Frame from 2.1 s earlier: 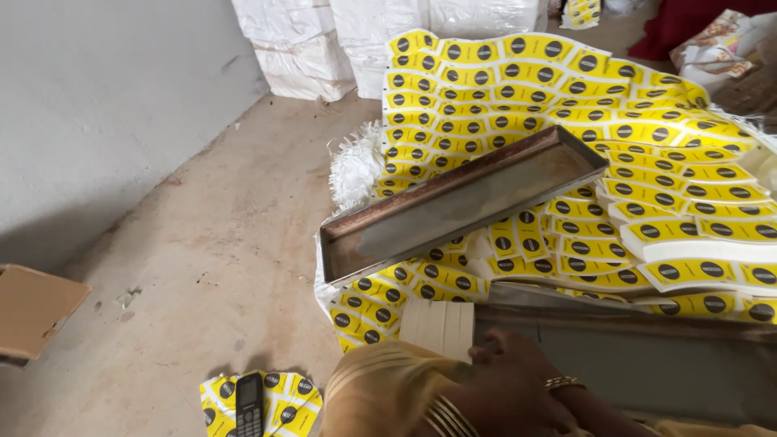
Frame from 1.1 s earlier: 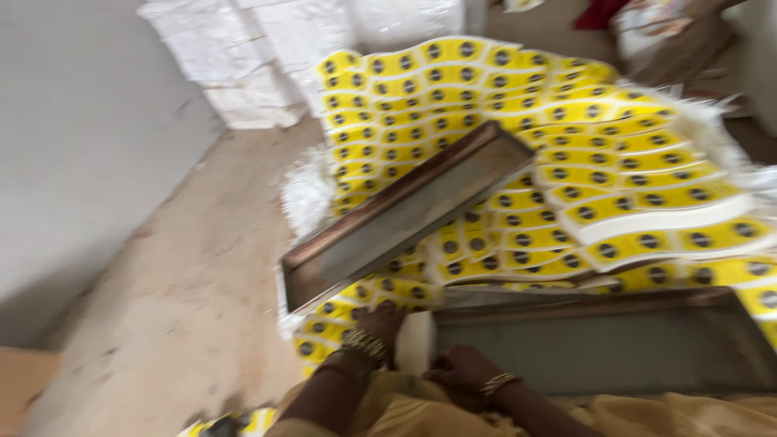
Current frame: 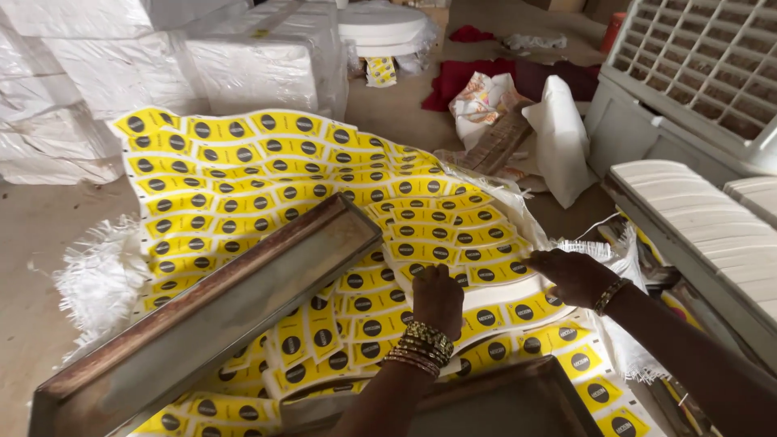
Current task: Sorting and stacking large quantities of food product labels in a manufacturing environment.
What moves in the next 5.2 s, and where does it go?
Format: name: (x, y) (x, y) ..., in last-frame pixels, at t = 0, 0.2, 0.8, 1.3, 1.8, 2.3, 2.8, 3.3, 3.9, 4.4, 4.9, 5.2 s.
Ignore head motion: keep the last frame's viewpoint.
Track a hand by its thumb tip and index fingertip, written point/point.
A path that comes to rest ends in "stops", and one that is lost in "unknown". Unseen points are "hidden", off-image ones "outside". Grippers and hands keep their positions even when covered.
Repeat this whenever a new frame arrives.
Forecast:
thick stack of yellow labels with white edges: (492, 282) (490, 278) (487, 279) (488, 277) (479, 265) (482, 258) (491, 281) (496, 254) (499, 261) (498, 255) (490, 264) (510, 244)
left hand: (460, 318)/(447, 292) (448, 300)/(447, 289) (452, 307)/(446, 300) (465, 302)/(448, 277) (450, 270)/(445, 259) (449, 272)/(436, 245) (453, 300)/(461, 273) (438, 294)/(451, 270) (437, 293)/(458, 258) (440, 290)/(451, 268) (438, 292)/(460, 256) (439, 291)/(463, 248)
right hand: (552, 289)/(524, 256) (547, 285)/(516, 254) (541, 286)/(513, 255) (520, 288)/(503, 257) (508, 269)/(496, 246) (510, 269)/(494, 235) (518, 286)/(500, 255) (513, 249)/(493, 236) (491, 288)/(475, 261) (488, 256)/(478, 243) (490, 268)/(484, 251) (500, 242)/(501, 231)

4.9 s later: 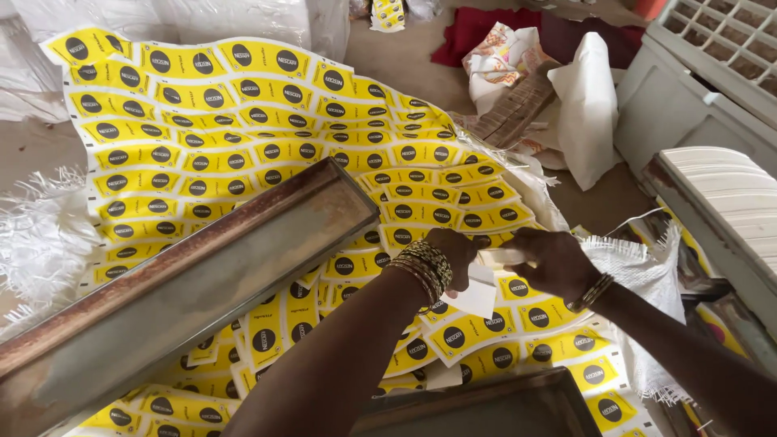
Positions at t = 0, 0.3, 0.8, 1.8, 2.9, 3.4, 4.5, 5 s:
thick stack of yellow labels with white edges: (507, 255) (534, 234) (611, 238) outside outside outside outside outside
left hand: (449, 290)/(478, 248) (451, 289)/(484, 239) (452, 296)/(487, 242) outside outside outside outside outside
right hand: (515, 268)/(510, 247) (531, 239)/(533, 225) (635, 238)/(628, 217) outside outside outside outside outside

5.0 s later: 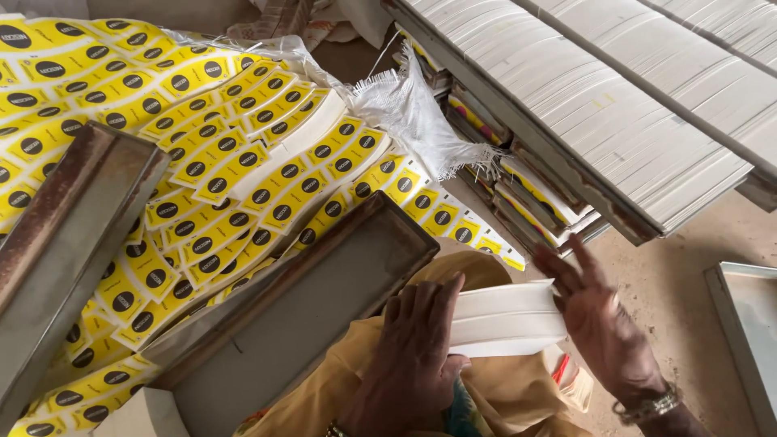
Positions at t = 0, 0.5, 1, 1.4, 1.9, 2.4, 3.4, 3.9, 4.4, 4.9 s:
thick stack of yellow labels with white edges: (506, 319) (493, 331) (495, 325) (490, 323) (496, 321) (492, 320) (481, 330) (481, 338) (484, 328) (483, 325)
left hand: (466, 363)/(454, 278) (469, 362)/(465, 300) (471, 357)/(445, 298) (470, 357)/(444, 304) (475, 357)/(456, 286) (469, 358)/(441, 290) (452, 377)/(386, 293) (484, 384)/(403, 300) (472, 380)/(369, 294) (494, 362)/(423, 274)
right hand: (608, 301)/(565, 236) (489, 382)/(504, 273) (534, 352)/(552, 272) (552, 329)/(530, 282) (560, 311)/(540, 272) (596, 307)/(543, 267) (504, 362)/(506, 287) (505, 357)/(502, 289) (506, 360)/(504, 294) (512, 354)/(507, 285)

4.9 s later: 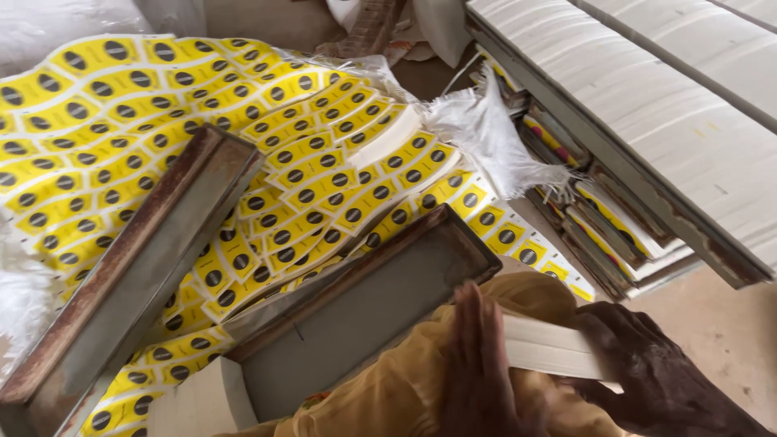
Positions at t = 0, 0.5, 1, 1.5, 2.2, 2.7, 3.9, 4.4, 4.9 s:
thick stack of yellow labels with white edges: (546, 347) (572, 336) (564, 336) (570, 331) (578, 360) (540, 364) (418, 372) (252, 353) (213, 388)
left hand: (558, 384)/(494, 286) (536, 359)/(518, 293) (539, 369)/(528, 310) (528, 352)/(532, 285) (535, 386)/(515, 330) (509, 387)/(501, 327) outside outside outside
right hand: (573, 385)/(574, 313) (695, 359)/(621, 305) (561, 375)/(580, 291) (568, 367)/(579, 279) (591, 393)/(615, 286) (552, 390)/(574, 305) (485, 351)/(476, 316) (261, 340)/(255, 285) (204, 405)/(220, 346)

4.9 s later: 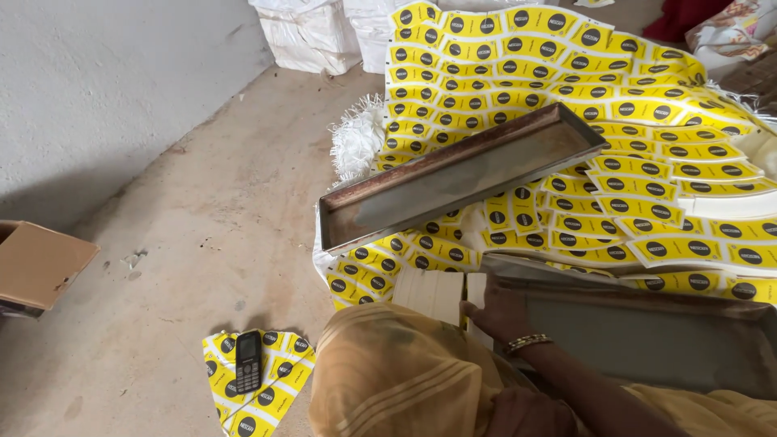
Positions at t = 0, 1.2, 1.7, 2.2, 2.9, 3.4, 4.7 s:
left hand: outside/(534, 434) (476, 317)/(465, 304) (483, 317)/(475, 286) (647, 237)/(651, 205) (674, 213)/(659, 183) (669, 222)/(661, 188) (671, 210)/(663, 199)
right hand: (462, 309)/(490, 278) (464, 330)/(479, 314) (498, 344)/(512, 329) (752, 264)/(766, 236) (763, 208)/outside outside outside

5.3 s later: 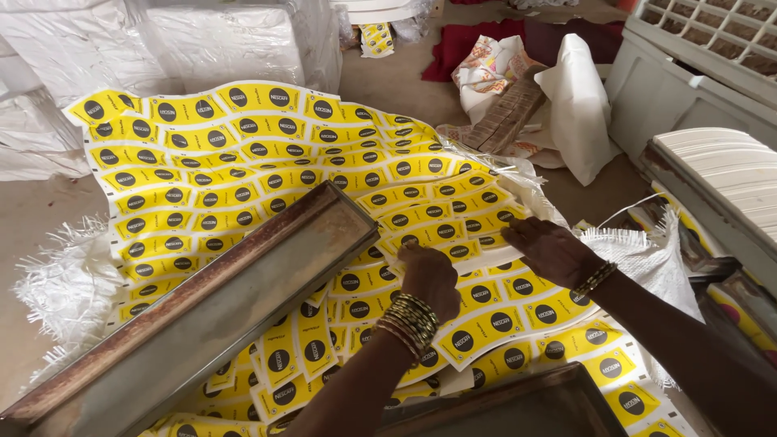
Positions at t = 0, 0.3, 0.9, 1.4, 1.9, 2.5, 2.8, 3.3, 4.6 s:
small bunch of yellow labels: (474, 252) (479, 252) (466, 234) (462, 241) (464, 249) (454, 295) outside outside outside
left hand: (448, 290)/(428, 261) (447, 282)/(438, 257) (437, 250)/(430, 228) (440, 261)/(433, 238) (435, 276)/(438, 264) (436, 332)/(445, 295) outside outside outside
right hand: (524, 262)/(506, 232) (522, 264)/(505, 232) (510, 237)/(498, 214) (518, 261)/(496, 232) (519, 265)/(498, 235) (550, 294)/(490, 339) (614, 356)/(547, 349) outside outside

